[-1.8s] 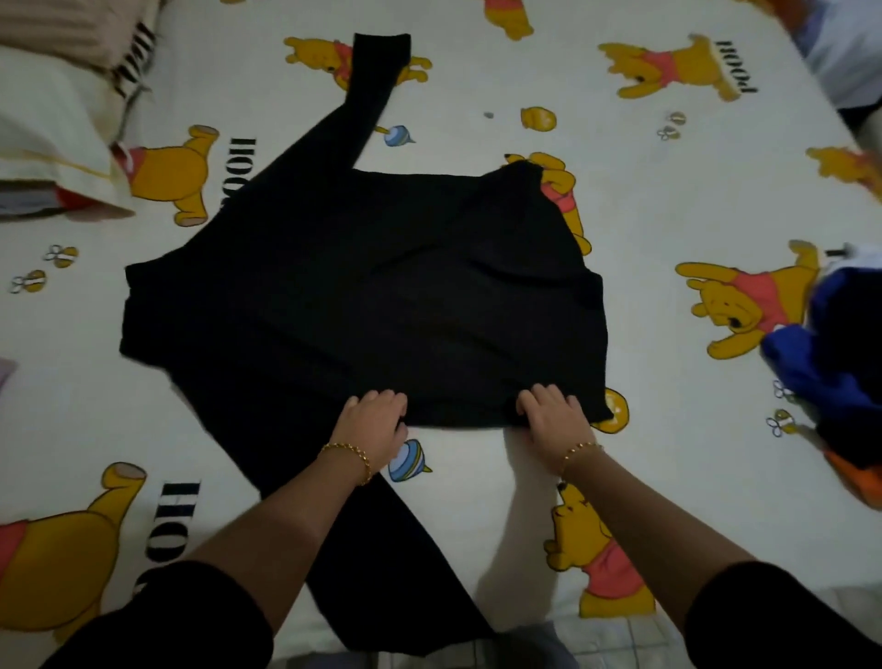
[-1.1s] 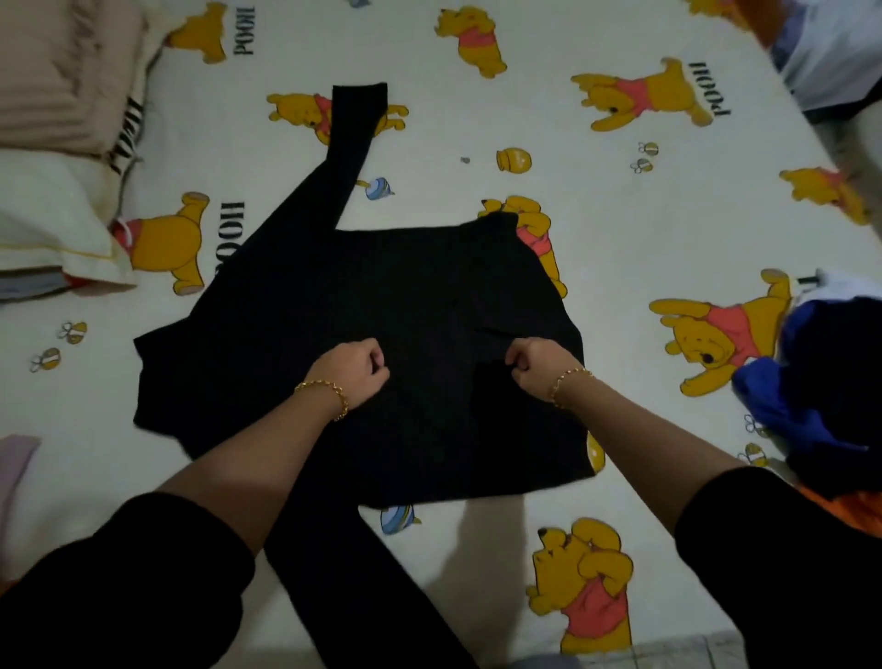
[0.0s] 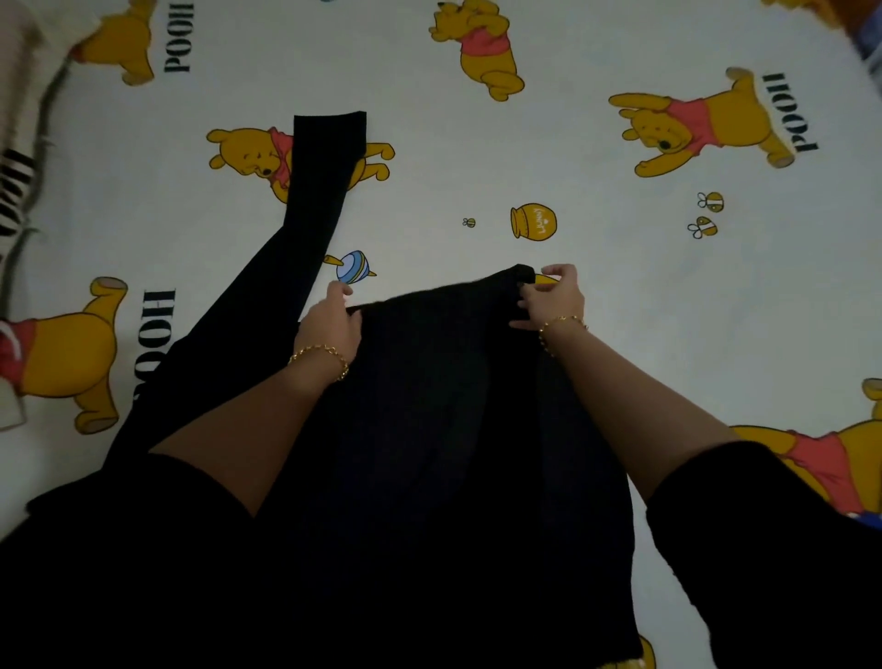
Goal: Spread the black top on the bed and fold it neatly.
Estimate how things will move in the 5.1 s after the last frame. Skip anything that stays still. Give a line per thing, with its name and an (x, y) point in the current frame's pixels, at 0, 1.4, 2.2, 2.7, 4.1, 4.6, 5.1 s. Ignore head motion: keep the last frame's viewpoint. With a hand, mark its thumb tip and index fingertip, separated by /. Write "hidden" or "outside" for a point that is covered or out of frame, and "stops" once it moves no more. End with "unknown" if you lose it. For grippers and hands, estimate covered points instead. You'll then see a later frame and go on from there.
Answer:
black long-sleeved shirt: (386, 462) (338, 434) (371, 440) (371, 440) (334, 415) (344, 410) (349, 395)
left hand: (355, 310)/(347, 294) outside (344, 584)/(330, 590) (215, 317)/(205, 313) (257, 236)/(254, 251) (252, 232)/(250, 247) (288, 192)/(282, 218)
right hand: (523, 288)/(540, 277) (646, 659)/(649, 658) (576, 535)/(591, 517) (352, 271)/(365, 272) (259, 152)/(299, 154) (382, 152)/(389, 176) (346, 125)/(363, 137)

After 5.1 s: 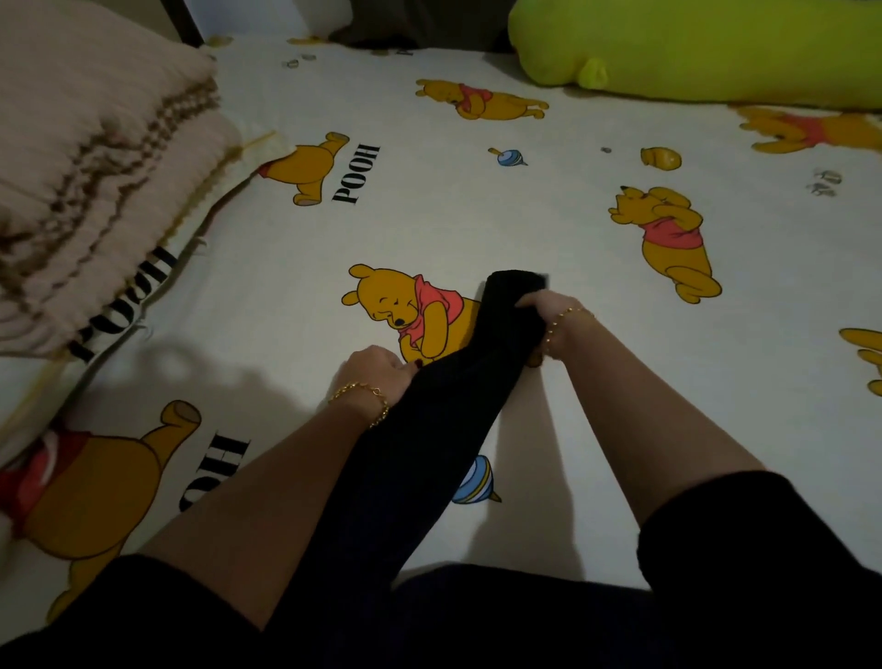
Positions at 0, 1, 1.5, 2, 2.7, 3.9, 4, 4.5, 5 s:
black long-sleeved shirt: (400, 607) outside outside outside outside outside outside outside outside
left hand: (417, 355)/(401, 384) (200, 554)/(195, 562) outside outside outside outside outside outside outside
right hand: (506, 298)/(517, 309) (443, 455)/(458, 451) outside/(99, 661) outside outside outside outside outside outside

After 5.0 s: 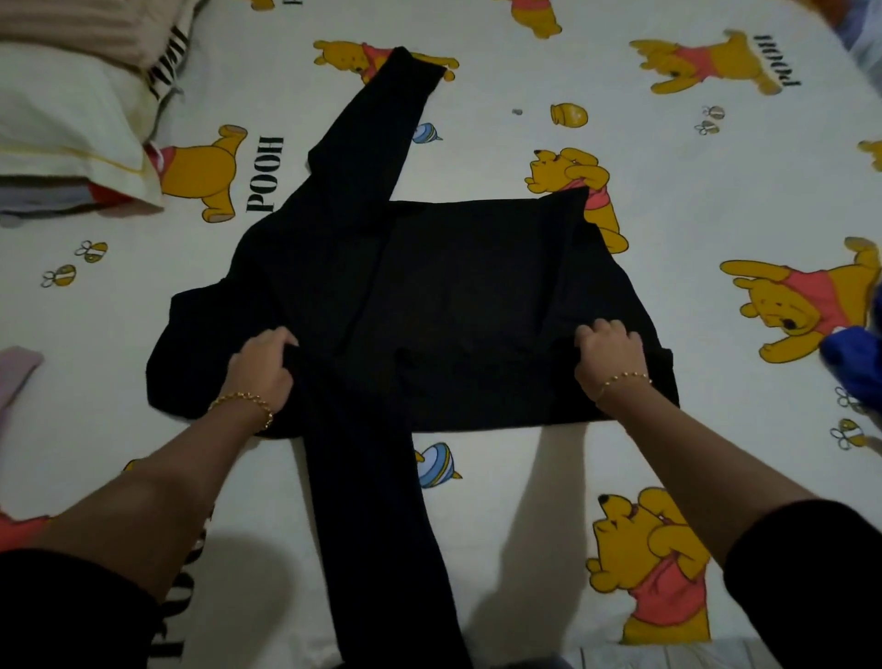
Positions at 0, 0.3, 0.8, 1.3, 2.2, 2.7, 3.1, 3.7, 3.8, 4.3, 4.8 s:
black long-sleeved shirt: (411, 324) (412, 313) (409, 307) (401, 312) (407, 309) (404, 308) (406, 306) (410, 304) (409, 307) (424, 392) (418, 441)
left hand: (267, 370)/(291, 346) (262, 350)/(276, 317) (240, 327)/(253, 312) (354, 330)/(356, 329) (343, 317)/(340, 323) (343, 319)/(338, 317) (409, 371)/(409, 331) (322, 405)/(336, 357) (297, 412)/(337, 355) (265, 535)/(328, 462) (240, 545)/(237, 495)
right hand: (587, 352)/(582, 333) (576, 326)/(574, 305) (401, 358)/(423, 360) (410, 364)/(410, 376) (486, 341)/(477, 352) (587, 288)/(577, 271) (535, 362)/(551, 320) (547, 385)/(550, 336) (561, 380)/(557, 336) (595, 497)/(575, 437) (467, 504)/(458, 444)

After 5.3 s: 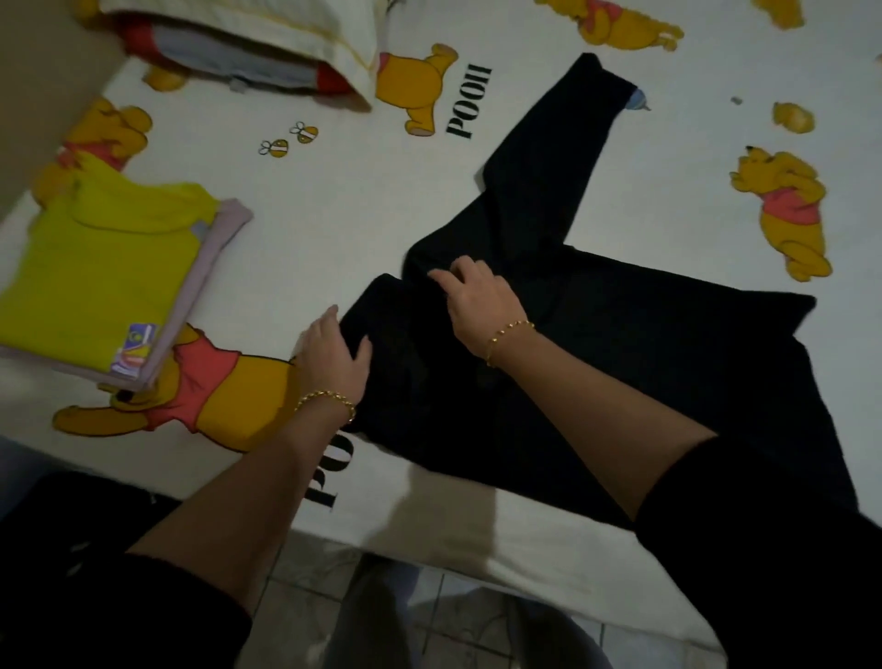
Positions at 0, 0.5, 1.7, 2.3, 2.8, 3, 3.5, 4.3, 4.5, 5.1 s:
black long-sleeved shirt: (558, 366) (533, 360) (545, 375) (556, 361) (551, 373) (551, 383) (554, 406) (534, 407) stops
left hand: (366, 336)/(336, 310) (295, 345)/(290, 345) (555, 261)/(573, 238) (576, 271)/(566, 244) (547, 293)/(540, 276) (501, 341)/(524, 316) (574, 386)/(534, 391) (601, 345)/(598, 345) (601, 341)/(597, 342) (620, 424)/(626, 386)
right hand: (452, 299)/(434, 261) (399, 287)/(384, 268) (754, 320)/(749, 276) (685, 286)/(686, 261) (715, 326)/(744, 319) (758, 411)/(753, 386) (743, 467)/(742, 462) (751, 404)/(757, 408) (790, 387)/(792, 387) (714, 448)/(735, 407)

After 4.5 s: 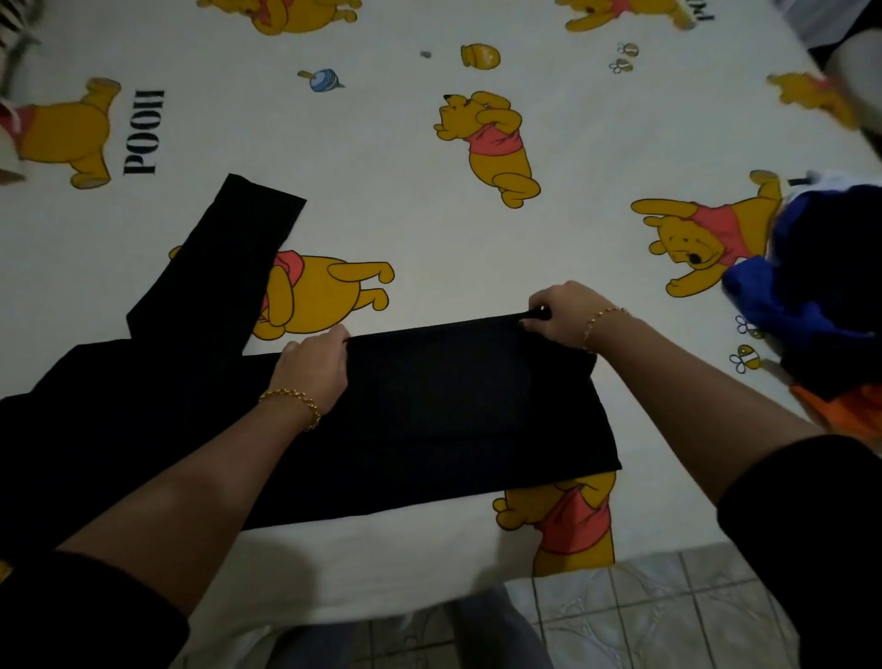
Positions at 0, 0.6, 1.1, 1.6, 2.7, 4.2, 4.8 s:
left hand: (338, 340)/(341, 341) (386, 413)/(387, 371) (200, 349)/(189, 312) (64, 357)/(71, 337) (232, 369)/(236, 363) (249, 377)/(265, 349) (280, 367)/(279, 335)
right hand: (521, 317)/(533, 314) (477, 399)/(492, 352) (364, 349)/(375, 304) (165, 320)/(121, 275) (386, 364)/(398, 328) (454, 362)/(438, 324) (416, 367)/(417, 330)

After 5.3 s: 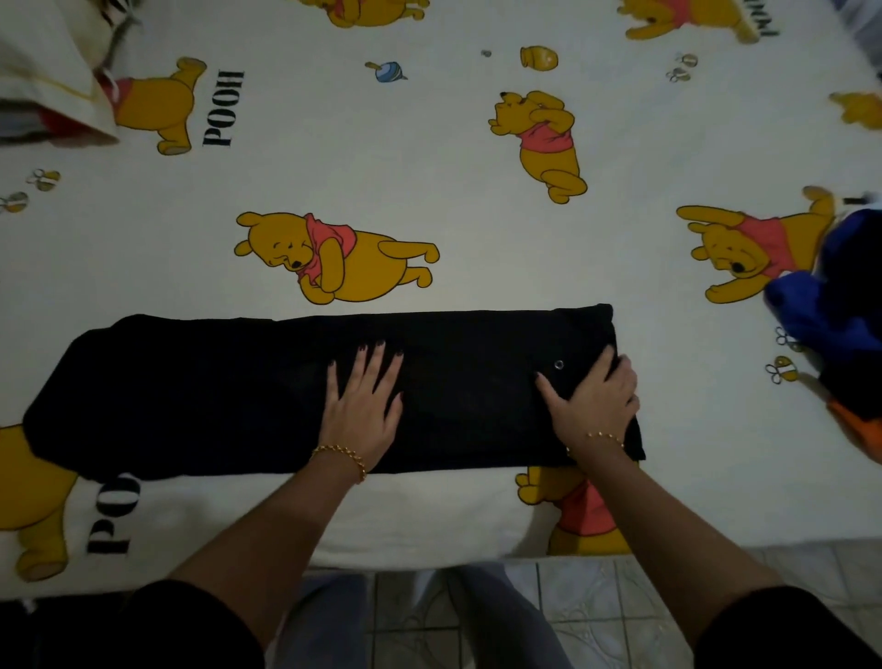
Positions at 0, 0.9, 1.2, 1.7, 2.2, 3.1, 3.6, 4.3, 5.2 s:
black long-sleeved shirt: (338, 393) (347, 398) (334, 393) (316, 395) (261, 393) (298, 278) (380, 329) (384, 362) (385, 343)
left hand: (397, 392)/(392, 353) (439, 350)/(463, 383) (449, 391)/(441, 385) (402, 351)/(407, 361) (226, 391)/(240, 377) (236, 324)/(236, 326) (267, 334)/(275, 328) (335, 390)/(329, 387) (334, 305)/(315, 293)
right hand: (541, 372)/(611, 350) (479, 373)/(483, 353) (544, 353)/(553, 352) (441, 354)/(444, 355) (361, 366)/(391, 361) (331, 253)/(348, 242) (384, 411)/(390, 362) (429, 409)/(453, 401) (426, 299)/(447, 293)

